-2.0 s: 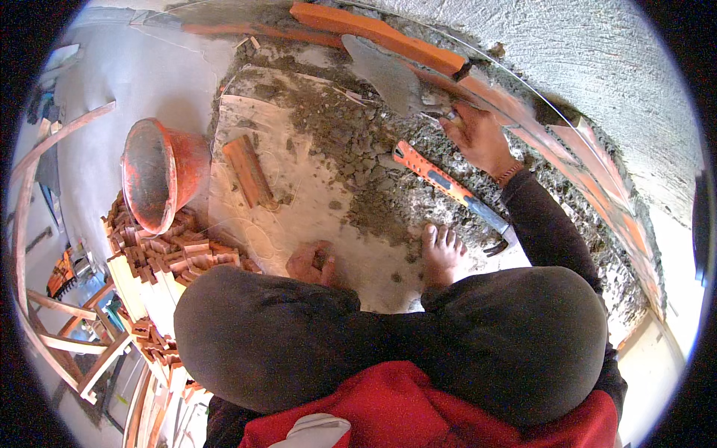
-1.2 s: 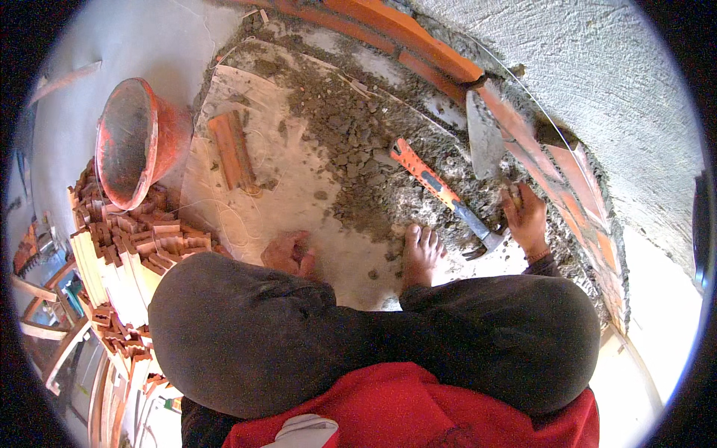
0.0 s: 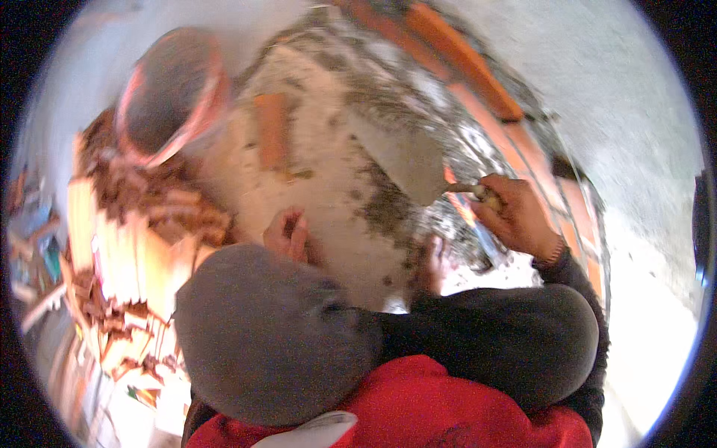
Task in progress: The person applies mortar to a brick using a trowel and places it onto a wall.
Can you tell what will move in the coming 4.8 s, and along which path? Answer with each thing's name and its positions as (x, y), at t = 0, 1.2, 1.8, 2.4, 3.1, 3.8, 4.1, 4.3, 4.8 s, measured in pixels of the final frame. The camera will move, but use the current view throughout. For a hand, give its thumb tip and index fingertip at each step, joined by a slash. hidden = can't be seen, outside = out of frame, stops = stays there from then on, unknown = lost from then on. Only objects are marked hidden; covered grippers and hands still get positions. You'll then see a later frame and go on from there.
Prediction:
steel trowel with wooden handle: (417, 168) (426, 119) (497, 121) (518, 168) (540, 192) (545, 196) (543, 194) (543, 188) (547, 187)
orange mortar bucket: (174, 96) (257, 100) (334, 139) (334, 135) (339, 133) (336, 131) (333, 132) hidden hidden
left hand: (296, 224)/(296, 212) (131, 145)/(162, 70) (211, 136)/(247, 89) (218, 124)/(253, 84) (230, 117)/(266, 80) (230, 113)/(265, 80) (222, 118)/(257, 84) unknown
right hand: (475, 210)/(482, 194) (493, 199)/(495, 177) (515, 149)/(506, 168) (545, 200)/(530, 212) (571, 216)/(560, 234) (579, 225)/(565, 240) (576, 222)/(564, 237) (576, 215)/(563, 230) (578, 220)/(569, 235)

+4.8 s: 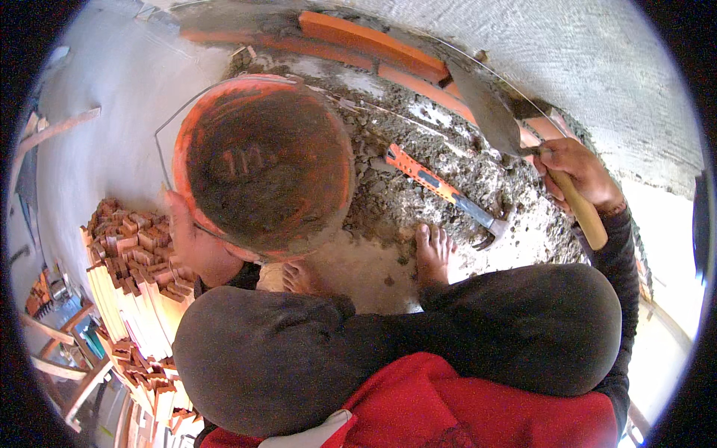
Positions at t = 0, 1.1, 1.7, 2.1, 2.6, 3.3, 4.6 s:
steel trowel with wooden handle: (502, 132) (337, 164) (317, 209) (307, 159) (313, 170) (310, 182) (333, 100)
right hand: (549, 154)/(548, 175) (389, 175)/(415, 165) (363, 216)/(386, 197) (364, 178)/(372, 163) (357, 170)/(372, 151) (355, 174)/(369, 165) (396, 118)/(406, 97)

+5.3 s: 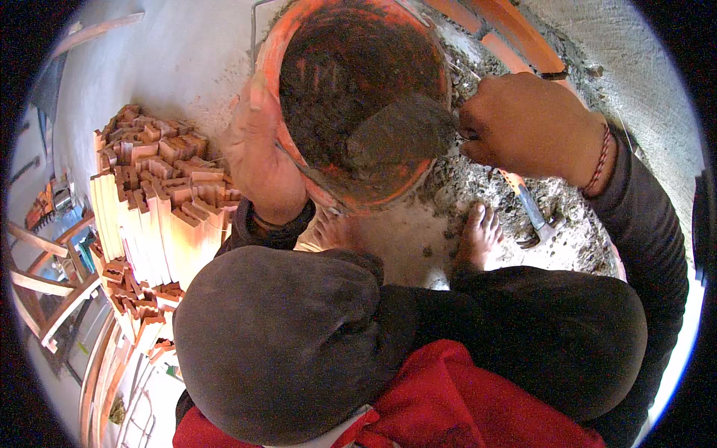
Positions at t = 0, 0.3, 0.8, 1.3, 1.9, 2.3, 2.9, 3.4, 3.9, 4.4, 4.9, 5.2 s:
steel trowel with wooden handle: (420, 128) (426, 117) (506, 53) (513, 36) (504, 78) (513, 60) (511, 38) (531, 86) (534, 66) (552, 64) (502, 13) (485, 8)
orange mortar bucket: (351, 101) (343, 89) (334, 93) stops
left hand: (244, 89)/(284, 70) (232, 110)/(264, 85) (214, 114)/(251, 77) (215, 111)/(255, 70) (215, 111)/(255, 70) (213, 107)/(253, 68) (216, 108)/(254, 66) (215, 105)/(256, 60) (210, 106)/(252, 62) (212, 109)/(251, 70) (218, 101)/(254, 63) (217, 109)/(252, 74)
right hand: (475, 140)/(488, 127) (503, 154)/(511, 142) (551, 101)/(552, 114) (546, 68)/(547, 85) (562, 147)/(570, 148) (553, 104)/(553, 118) (541, 81)/(543, 99) (576, 160)/(586, 159) (575, 113)/(575, 128) (573, 127)/(580, 132) (554, 61)/(546, 68) (531, 40)/(536, 61)

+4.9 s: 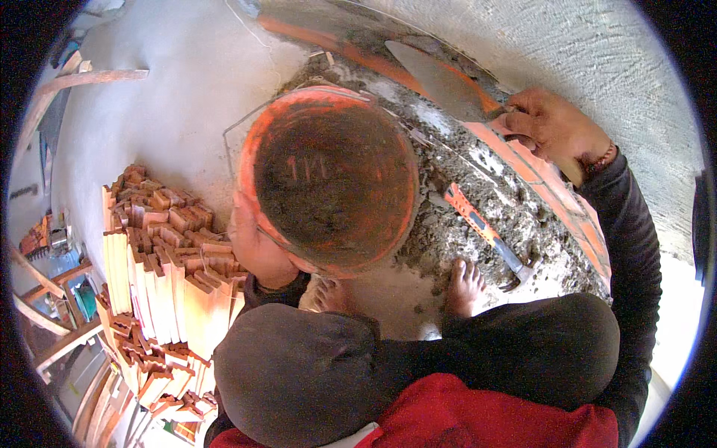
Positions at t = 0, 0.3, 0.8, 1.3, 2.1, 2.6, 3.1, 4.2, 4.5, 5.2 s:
steel trowel with wooden handle: (457, 95) (443, 91) (456, 97) (423, 142) (473, 123) (517, 150) (524, 152) (543, 207) (535, 200) (495, 205)
orange mortar bucket: (328, 181) (325, 183) (327, 182) (327, 180) (327, 178) (325, 175) (314, 169) (303, 175) (307, 173) (328, 169)
left hand: (232, 192)/(260, 159) (230, 198)/(258, 168) (233, 191)/(262, 159) (226, 188)/(259, 147) (223, 183)/(260, 140) (220, 177)/(262, 138) (214, 161)/(254, 141) (202, 172)/(238, 156) (208, 164)/(249, 144) (237, 140)/(254, 127)
right hand: (501, 130)/(497, 136) (482, 114)/(489, 130) (492, 146)/(500, 147) (465, 196)/(477, 195) (463, 165)/(464, 185) (519, 188)/(507, 194) (537, 194)/(526, 201) (549, 259)/(541, 259) (537, 248)/(531, 253) (517, 264)/(516, 261)

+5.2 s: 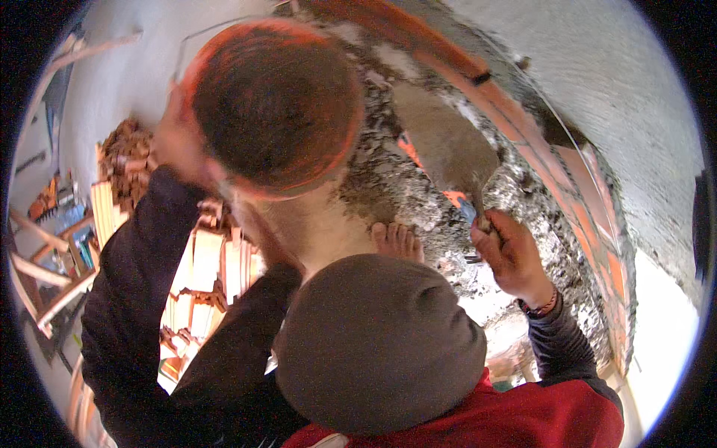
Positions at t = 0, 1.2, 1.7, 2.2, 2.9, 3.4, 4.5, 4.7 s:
steel trowel with wooden handle: (459, 157) (320, 169) (449, 230) (514, 161) (515, 161) (520, 158) (472, 203) (498, 162)
orange mortar bucket: (272, 108) (263, 127) (254, 119) (269, 109) (264, 117) (272, 111) (268, 115) (265, 118)
left hand: (181, 89)/(203, 74) (160, 110)/(191, 83) (159, 103)/(200, 84) (178, 81)/(210, 67) (167, 94)/(199, 77) (171, 92)/(193, 71) stops
right hand: (478, 233)/(480, 229) (379, 183)/(389, 166) (512, 247)/(526, 249) (547, 194)/(554, 199) (542, 215)/(547, 215) (547, 203)/(550, 209) (519, 233)/(523, 232) (524, 197)/(529, 201)

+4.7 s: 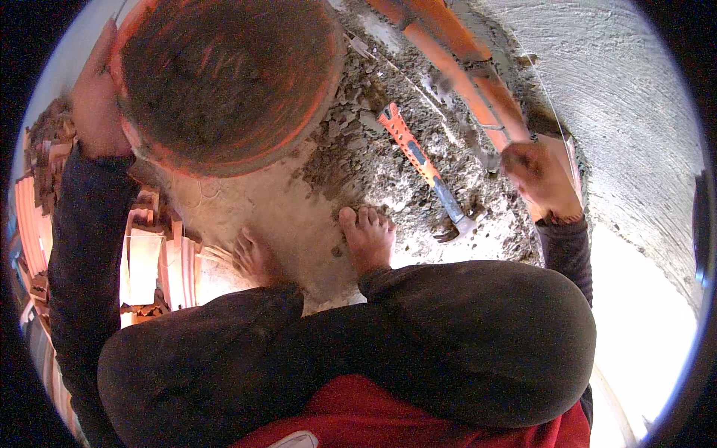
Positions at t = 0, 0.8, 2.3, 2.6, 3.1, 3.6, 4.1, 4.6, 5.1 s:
steel trowel with wooden handle: (482, 146) (488, 118) (490, 123) (336, 125) (342, 147) (373, 162) (367, 163) (351, 177) (413, 150)
orange mortar bucket: (227, 76) (235, 71) (227, 59) (224, 54) (223, 60) (215, 60) (219, 58) (204, 63) (170, 26)
left hand: (121, 36)/(151, 13) (126, 31)/(154, 5) (117, 30)/(165, 12) (125, 15)/outside (111, 31)/(160, 15) (104, 36)/(152, 18) (106, 33)/(153, 17) (99, 45)/(142, 29) unknown
right hand: (507, 181)/(510, 184) (515, 157)/(516, 157) (506, 176)/(510, 171) (419, 176)/(419, 158) (421, 167)/(414, 153) (416, 145)/(411, 137) (417, 146)/(411, 140) (418, 180)/(414, 172) (426, 211)/(433, 200)

